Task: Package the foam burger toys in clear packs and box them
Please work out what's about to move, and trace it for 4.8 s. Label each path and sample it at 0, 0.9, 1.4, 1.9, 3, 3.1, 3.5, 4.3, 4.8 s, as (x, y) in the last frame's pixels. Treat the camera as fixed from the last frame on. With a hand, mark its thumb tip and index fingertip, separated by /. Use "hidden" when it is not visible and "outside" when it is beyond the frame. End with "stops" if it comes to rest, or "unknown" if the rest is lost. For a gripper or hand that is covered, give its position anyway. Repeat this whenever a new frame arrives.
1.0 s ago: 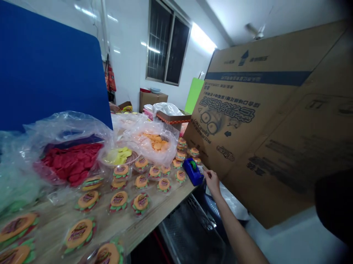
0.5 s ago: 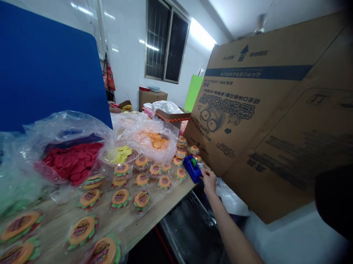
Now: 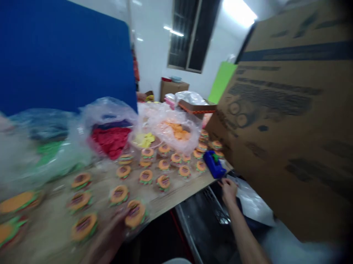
foam burger in clear pack: (135, 213) (129, 202) hidden hidden hidden hidden hidden hidden hidden
foam burger in clear pack: hidden (19, 204) (19, 204) (19, 204) (30, 198) (25, 194) outside (100, 208) (126, 216)
left hand: (134, 202)/(136, 198) (111, 207)/(116, 201) (116, 236)/(125, 240) outside outside outside outside (67, 210)/(92, 200) (116, 228)/(124, 206)
right hand: (222, 175)/(222, 180) (134, 209)/(136, 212) unknown

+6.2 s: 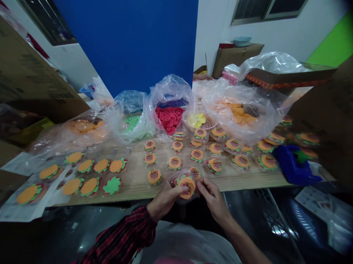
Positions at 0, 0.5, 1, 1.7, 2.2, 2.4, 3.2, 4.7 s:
foam burger in clear pack: (186, 187) (193, 197) (193, 197) (190, 195) (194, 207) (193, 205) (189, 237) (194, 233)
left hand: (191, 189)/(192, 174) (198, 201)/(197, 188) (199, 210)/(200, 195) (197, 205)/(193, 191) (199, 218)/(197, 205) (198, 221)/(199, 198) (193, 228)/(191, 221) (185, 216)/(183, 228)
right hand: (196, 182)/(198, 190) (200, 182)/(202, 189) (199, 184)/(202, 190) (199, 182)/(202, 188) (191, 191)/(194, 197) (200, 185)/(197, 190) (195, 223)/(193, 227) (204, 233)/(207, 239)

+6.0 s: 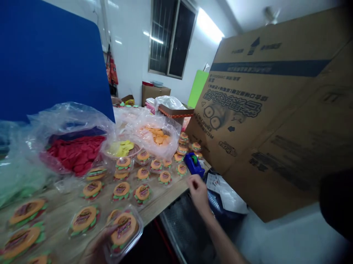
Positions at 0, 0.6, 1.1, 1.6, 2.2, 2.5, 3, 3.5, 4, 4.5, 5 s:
foam burger in clear pack: (124, 231) (121, 228) (118, 225) (99, 225) (67, 240) (51, 214) (64, 199) stops
right hand: (188, 181)/(187, 187) (201, 168)/(201, 171) (185, 183)/(187, 187) (91, 242)/(97, 250) outside (19, 239)/(35, 235) outside outside outside outside outside

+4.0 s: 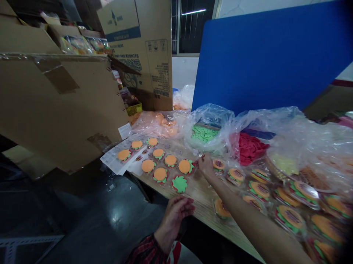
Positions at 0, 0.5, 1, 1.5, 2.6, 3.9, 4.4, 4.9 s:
foam burger in clear pack: (185, 166) (197, 184) (217, 207) (227, 217) (261, 239) outside outside outside
left hand: (188, 199)/(188, 200) (183, 179)/(197, 183) (211, 194)/(215, 193) (211, 194)/(226, 203) (267, 244)/(264, 227) unknown
right hand: (199, 159)/(201, 158) (211, 173)/(213, 172) (229, 190)/(231, 188) (243, 201)/(240, 181) (279, 236)/(274, 240) (277, 263)/outside outside outside

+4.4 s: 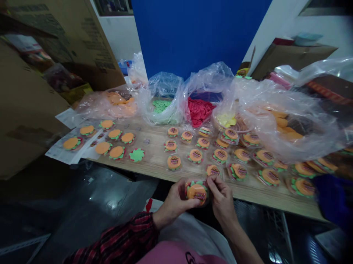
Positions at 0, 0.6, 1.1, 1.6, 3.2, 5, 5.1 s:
foam burger in clear pack: (197, 193) (197, 205) (198, 201) (198, 212) (223, 180) hidden hidden
left hand: (201, 205)/(198, 186) (200, 212)/(198, 202) (203, 215)/(202, 201) (203, 224)/(203, 210) (224, 178)/(225, 174) (172, 176)/(173, 183) (152, 172)/(152, 176)
right hand: (208, 178)/(209, 186) (198, 187)/(199, 194) (199, 190)/(198, 192) (199, 194)/(201, 203) unknown

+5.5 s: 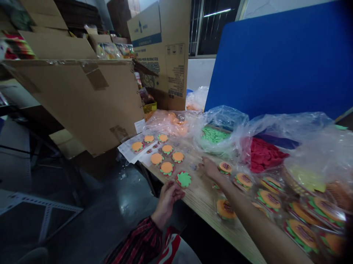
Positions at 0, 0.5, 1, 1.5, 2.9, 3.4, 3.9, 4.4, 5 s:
clear pack with foam burger and lettuce layer: (184, 179) (192, 179) (184, 173) hidden (174, 171) (177, 173) (184, 167) (202, 177) (194, 187)
orange foam bun slice: hidden hidden hidden hidden (186, 127) (186, 128) (181, 158) (202, 172) (195, 184)
left hand: (180, 183)/(175, 183) (179, 169)/(191, 179) (173, 158)/(185, 166) unknown
right hand: (201, 165)/(199, 163) (203, 156)/(203, 157) (191, 136)/(189, 138) (185, 126)/(185, 126) (188, 127)/(187, 126) (186, 123)/(187, 125) (182, 154)/(184, 152) (209, 163)/(205, 164) (209, 169)/(210, 169)

